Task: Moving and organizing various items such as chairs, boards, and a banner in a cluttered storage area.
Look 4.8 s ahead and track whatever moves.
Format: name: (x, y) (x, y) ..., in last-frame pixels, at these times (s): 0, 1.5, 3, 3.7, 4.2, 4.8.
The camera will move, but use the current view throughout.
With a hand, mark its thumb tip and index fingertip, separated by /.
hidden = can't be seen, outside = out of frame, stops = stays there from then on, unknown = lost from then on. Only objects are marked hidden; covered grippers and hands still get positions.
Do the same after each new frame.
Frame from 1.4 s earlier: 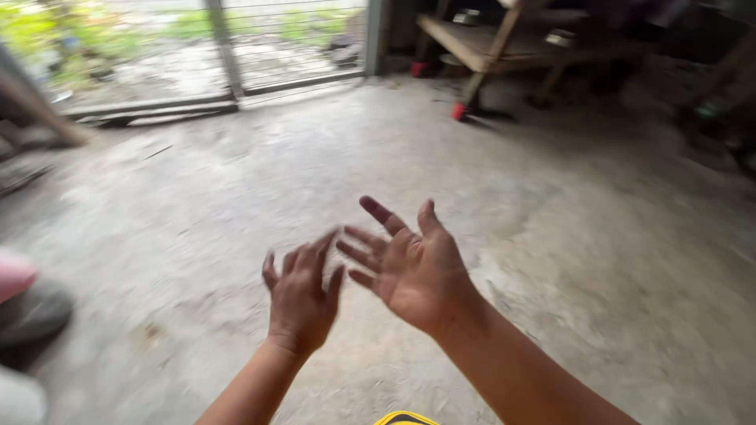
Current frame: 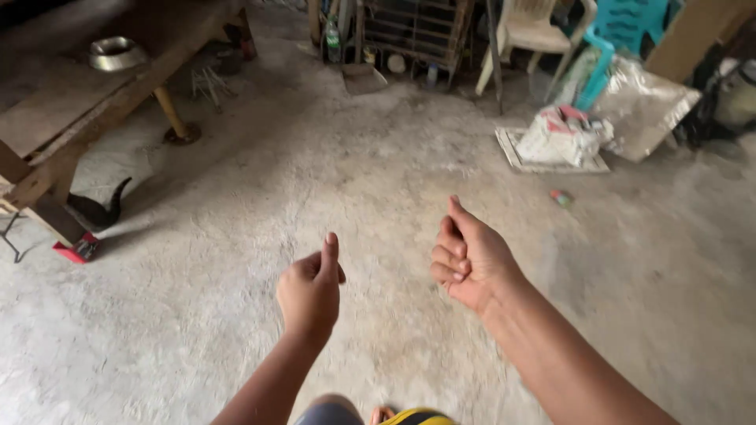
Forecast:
wire mesh sheet: hidden (556, 87) (556, 87) (556, 89) (567, 75) (643, 38)
left hand: (336, 244)/(339, 266) (507, 47)/(506, 51) (589, 56)/(586, 54) (584, 74)/(578, 71) (586, 71)/(581, 64) (648, 30)/(641, 30)
right hand: (449, 207)/(439, 220) (567, 31)/(553, 41) (593, 103)/(595, 107) (589, 112)/(585, 109) (604, 87)/(599, 84) (694, 25)/(685, 21)

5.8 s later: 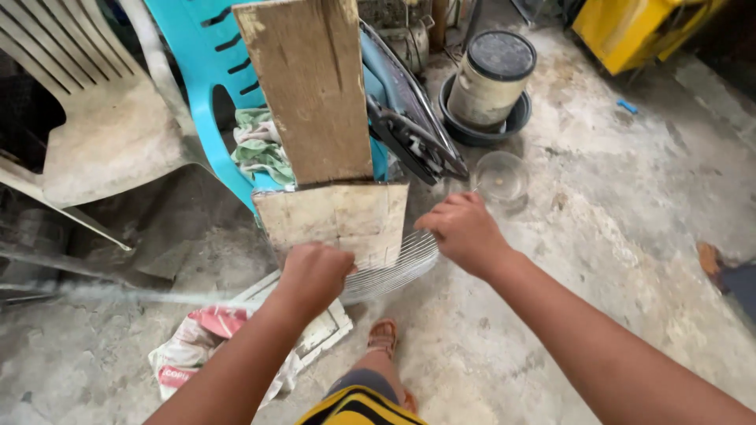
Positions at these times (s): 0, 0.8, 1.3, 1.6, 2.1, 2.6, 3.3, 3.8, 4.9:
wire mesh sheet: (254, 301) (187, 366) (186, 403) (173, 391) (162, 395) (157, 404) outside outside outside
stained foil-wrapped board: (337, 222) (337, 222) (337, 222) (289, 242) (293, 242) (280, 245) (144, 114) (50, 32) outside
left hand: (351, 271)/(344, 274) (261, 281)/(259, 286) (200, 404)/(207, 411) (196, 402)/(200, 407) (181, 416)/(190, 422) outside outside outside outside
right hand: (439, 230)/(421, 229) (348, 177)/(337, 150) (336, 225)/(344, 199) (333, 222)/(334, 190) (314, 231)/(310, 211) (263, 237)/(264, 224) (112, 67)/(134, 54) outside outside

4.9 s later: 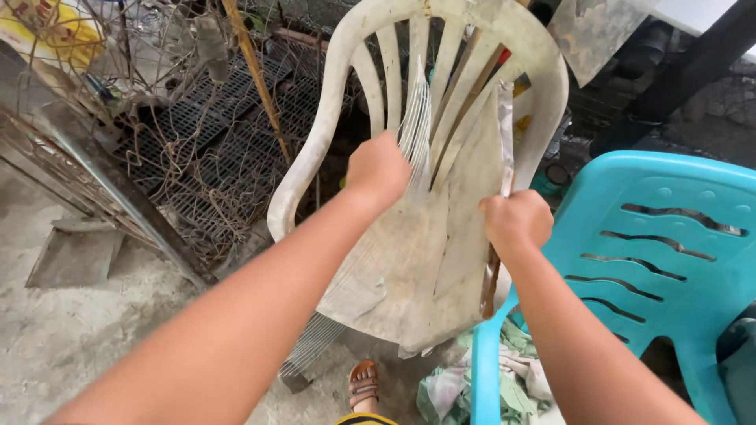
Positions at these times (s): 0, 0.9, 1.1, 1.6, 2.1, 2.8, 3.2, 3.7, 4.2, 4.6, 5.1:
wire mesh sheet: (372, 254) (477, 294) (493, 304) (502, 288) (414, 333) (313, 283) (290, 275) (236, 280) (213, 298) (252, 244) (245, 260)
stained foil-wrapped board: (467, 224) (502, 241) (515, 229) (509, 217) (465, 228) (440, 179) (434, 150) (436, 133) (430, 128) (424, 121) (424, 121)
left hand: (392, 156)/(391, 152) (532, 203)/(517, 192) (513, 261)/(489, 244) (526, 306)/(478, 289) (404, 310)/(401, 269) (257, 247)/(261, 238) (233, 255)/(249, 234) (155, 289)/(175, 260) (129, 274)/(149, 260) (171, 208)/(199, 204) (209, 219)/(228, 217)
right hand: (486, 206)/(503, 215) (557, 204)/(562, 217) (579, 210)/(579, 220) (535, 202)/(556, 202) (493, 199)/(499, 196) (450, 146)/(458, 130) (459, 115)/(466, 98) (468, 87)/(473, 67) (466, 76)/(465, 38) (426, 188)/(450, 150) (414, 211)/(425, 198)

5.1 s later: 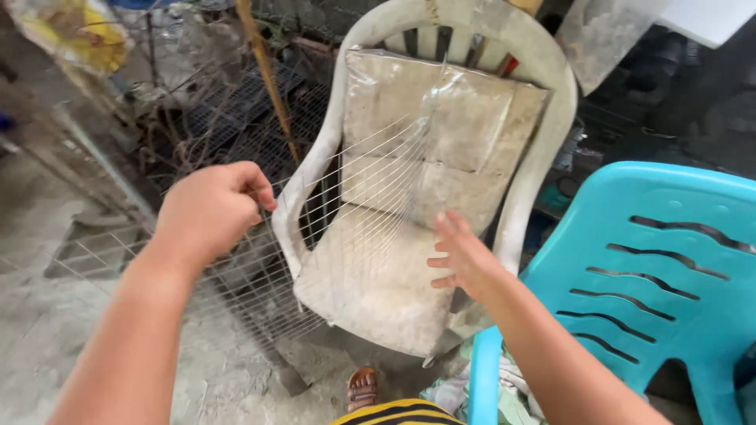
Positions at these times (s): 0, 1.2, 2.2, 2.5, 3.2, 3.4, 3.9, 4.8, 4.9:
wire mesh sheet: (278, 248) (510, 118) (469, 131) (454, 129) (451, 125) (457, 137) (440, 130) (445, 135) (454, 133)
left hand: (250, 210)/(266, 209) (514, 343)/(507, 329) (383, 253)/(380, 245) (393, 220)/(378, 189) (421, 172)/(392, 166) (425, 155)/(401, 158) (411, 153)/(392, 146) (419, 185)/(393, 173) (435, 209)/(419, 197)
right hand: (430, 217)/(442, 207) (590, 195)/(599, 166) (555, 116)/(553, 113) (559, 125)/(558, 122) (577, 143)/(572, 152) (574, 158)/(577, 155) (475, 250)/(484, 252) (462, 259)/(461, 262) (468, 269)/(465, 271)

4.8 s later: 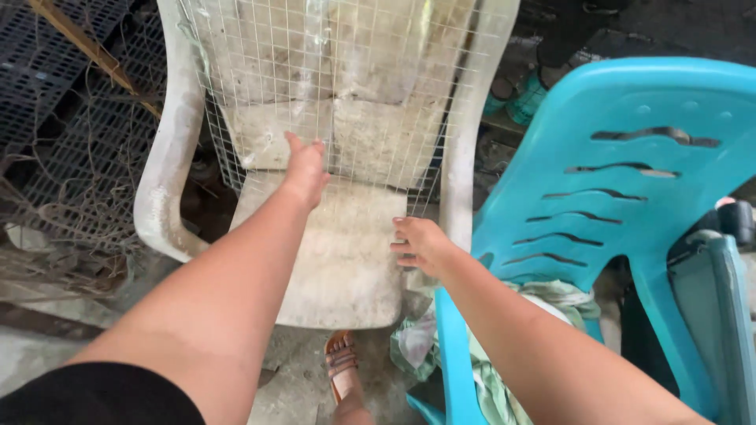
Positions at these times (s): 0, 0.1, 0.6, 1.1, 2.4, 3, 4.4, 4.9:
wire mesh sheet: (337, 71) outside stops
left hand: (323, 146)/(288, 136) (351, 173)/(329, 161) outside outside outside outside outside outside
right hand: (398, 222)/(398, 222) (407, 235)/(405, 233) outside outside unknown

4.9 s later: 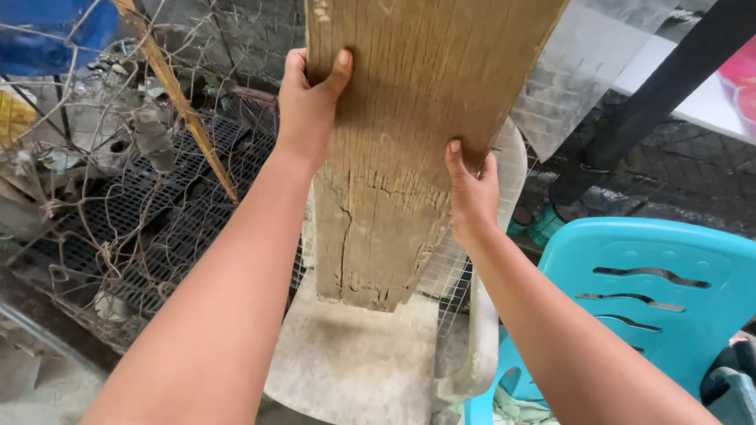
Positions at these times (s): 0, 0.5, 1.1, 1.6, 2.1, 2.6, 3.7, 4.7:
brown wooden plank: (408, 106) (409, 118) (390, 131) (371, 162) (371, 162) hidden hidden hidden
folded blue-gray mesh chair: (732, 387) (732, 387) (732, 387) (732, 387) (732, 387) outside outside outside
left hand: (347, 59)/(335, 59) (365, 70)/(355, 68) (379, 122)/(361, 94) (408, 182)/(396, 139) outside/(617, 420) outside outside outside
right hand: (455, 148)/(467, 143) (444, 144)/(465, 148) (439, 142)/(456, 138) (458, 323)/(475, 297) outside outside outside outside

